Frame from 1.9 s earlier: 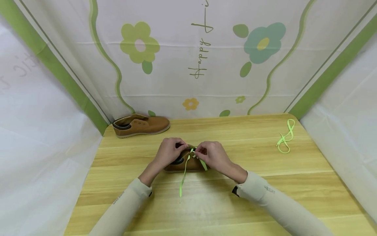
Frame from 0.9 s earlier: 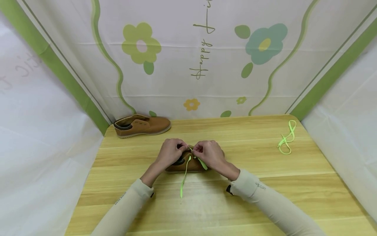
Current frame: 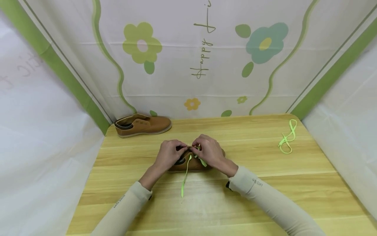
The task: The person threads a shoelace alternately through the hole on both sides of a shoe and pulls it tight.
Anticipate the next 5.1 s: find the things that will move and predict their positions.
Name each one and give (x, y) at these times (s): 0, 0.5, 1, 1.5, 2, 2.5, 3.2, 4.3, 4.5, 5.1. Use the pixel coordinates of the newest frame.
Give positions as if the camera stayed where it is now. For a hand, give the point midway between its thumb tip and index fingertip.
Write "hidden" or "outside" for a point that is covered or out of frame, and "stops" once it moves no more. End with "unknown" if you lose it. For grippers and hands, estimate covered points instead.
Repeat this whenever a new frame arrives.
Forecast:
neon green shoelace: (195, 157) (197, 157) (196, 154) (197, 152) stops
left hand: (188, 149) (187, 149) (187, 149) (187, 149) (187, 149) (187, 149) (187, 149) (183, 147) (178, 154) (174, 162)
right hand: (191, 149) (189, 149) (190, 145) (200, 137) (212, 131) (226, 128) (233, 136) (222, 147) (218, 153) (216, 156)

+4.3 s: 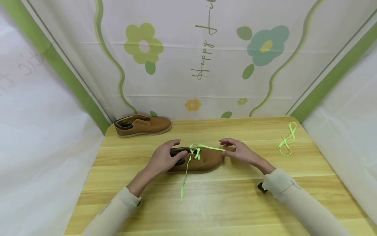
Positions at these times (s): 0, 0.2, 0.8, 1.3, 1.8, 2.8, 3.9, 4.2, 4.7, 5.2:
brown leather shoe: (195, 161) (195, 160) (196, 159) (204, 142) (211, 130) stops
neon green shoelace: (196, 151) (196, 151) (197, 150) (205, 133) (212, 121) (214, 118) stops
left hand: (183, 147) (178, 155) (174, 162) (184, 144) (192, 128) (191, 123) (127, 119) (115, 125) (116, 130) (120, 130)
right hand: (222, 148) (218, 154) (216, 157) (224, 140) (230, 129) (229, 125) (171, 136) (165, 129) stops

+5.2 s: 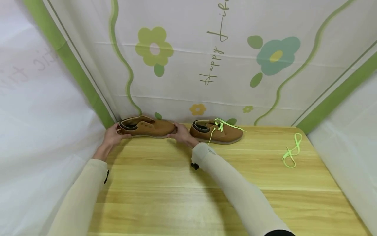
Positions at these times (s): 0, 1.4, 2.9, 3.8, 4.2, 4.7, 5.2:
brown leather shoe: (147, 128) (173, 144) (203, 168) stops
left hand: (124, 129) (147, 146) (179, 172) (182, 166) (190, 168) (196, 169) (200, 169)
right hand: (169, 129) (200, 145) (231, 170) (237, 163) (256, 154) (281, 151) (286, 156)

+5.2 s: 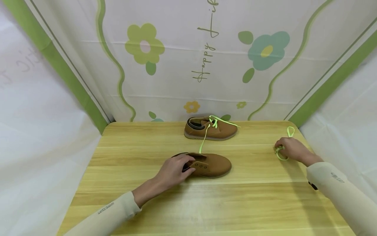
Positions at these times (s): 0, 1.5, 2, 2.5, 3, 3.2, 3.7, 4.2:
neon green shoelace: (284, 147) (288, 152) (281, 160) (270, 164) (267, 173) (265, 178) (264, 170) (256, 171)
left hand: (195, 167) (203, 168) stops
right hand: (280, 150) (279, 152) (274, 146) (260, 147) (244, 154) (237, 160) (223, 170) (214, 174)

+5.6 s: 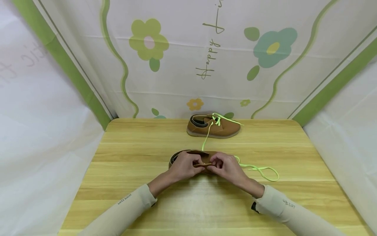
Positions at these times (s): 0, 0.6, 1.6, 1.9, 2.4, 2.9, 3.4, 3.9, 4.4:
neon green shoelace: (257, 168) (256, 169) (256, 170) (232, 171) (233, 174) (230, 176) (228, 178) stops
left hand: (203, 170) (204, 169) (204, 169) (204, 169) (204, 169) (204, 168) (205, 166) (202, 149) (203, 152)
right hand: (209, 168) (207, 169) (210, 164) (218, 155) (241, 138) (256, 129) (258, 129) (249, 135) (236, 144)

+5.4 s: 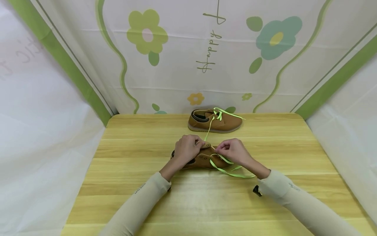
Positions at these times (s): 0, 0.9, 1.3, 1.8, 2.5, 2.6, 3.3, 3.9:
neon green shoelace: (227, 172) (227, 172) (227, 172) (227, 172) (226, 172) (227, 172) (226, 171) (219, 171)
right hand: (216, 153) (212, 151) (211, 150) (208, 147) (208, 149) (210, 146) (240, 130) (256, 132)

